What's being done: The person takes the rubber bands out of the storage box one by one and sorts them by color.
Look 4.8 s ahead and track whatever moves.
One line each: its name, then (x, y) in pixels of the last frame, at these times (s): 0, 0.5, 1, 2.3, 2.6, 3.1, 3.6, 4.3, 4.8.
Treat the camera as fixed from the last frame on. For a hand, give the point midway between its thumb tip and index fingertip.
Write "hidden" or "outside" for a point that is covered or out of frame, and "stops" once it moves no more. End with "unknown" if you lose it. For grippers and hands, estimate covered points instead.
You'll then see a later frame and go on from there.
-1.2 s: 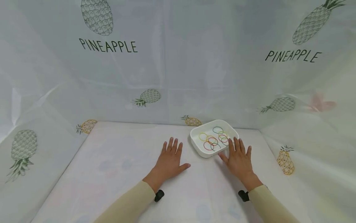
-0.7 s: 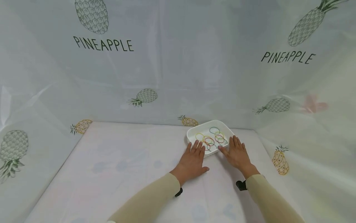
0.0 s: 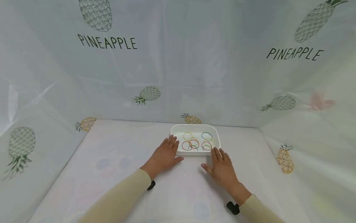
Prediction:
white plastic storage box: (195, 139) (188, 143) (184, 149) stops
red rubber band: (187, 146) (180, 149) (175, 155) stops
red rubber band: (194, 144) (188, 148) (183, 154) stops
red rubber band: (206, 146) (200, 151) (197, 157) stops
left hand: (181, 151) (172, 152) (166, 160) (165, 150) (170, 148) (179, 146) (177, 149) stops
right hand: (209, 159) (202, 168) (199, 173) (201, 158) (201, 158) unknown

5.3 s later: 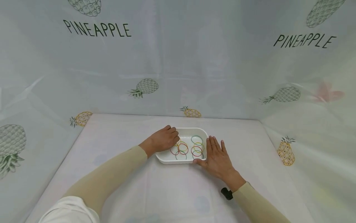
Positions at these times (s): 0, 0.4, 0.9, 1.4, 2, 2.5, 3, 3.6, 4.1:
red rubber band: (175, 150) (175, 150) (174, 149) (174, 150) (174, 148) (172, 143) (170, 137) (148, 130) (141, 136)
left hand: (174, 141) (174, 141) (174, 142) (174, 141) (174, 140) (172, 138) (166, 131) (142, 126) (136, 132)

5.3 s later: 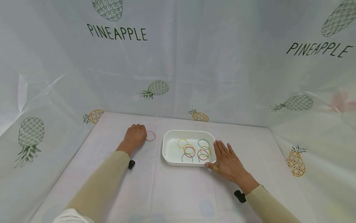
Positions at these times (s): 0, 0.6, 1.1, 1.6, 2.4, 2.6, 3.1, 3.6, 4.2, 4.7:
left hand: (142, 134) (139, 136) (138, 136) (139, 136) (167, 130) (181, 138) (197, 144) (200, 145) (197, 150) (197, 151)

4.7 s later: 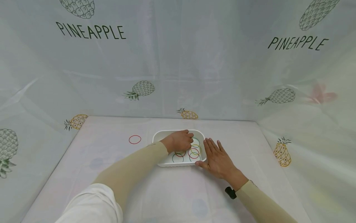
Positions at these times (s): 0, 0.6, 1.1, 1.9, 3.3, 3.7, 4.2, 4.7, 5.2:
red rubber band: (180, 151) (180, 149) (180, 142) (175, 135) (154, 131) (138, 130) (121, 134) (120, 139) (120, 139)
left hand: (186, 150) (185, 144) (181, 136) (169, 131) (144, 132) (129, 130) (112, 135) (111, 139) (113, 140)

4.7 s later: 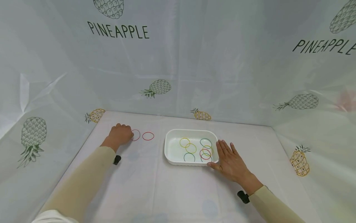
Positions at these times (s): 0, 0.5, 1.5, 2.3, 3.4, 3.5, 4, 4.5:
left hand: (127, 135) (129, 136) (129, 136) (130, 133) (198, 143) (200, 144) (202, 149) (202, 154)

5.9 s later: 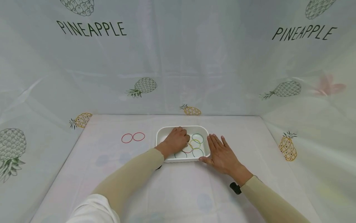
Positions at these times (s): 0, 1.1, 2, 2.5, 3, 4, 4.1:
red rubber band: (187, 148) (184, 144) (177, 136) (166, 132) (147, 131) (113, 139) (113, 139)
left hand: (188, 145) (182, 137) (174, 132) (162, 129) (142, 128) (106, 137) (105, 138)

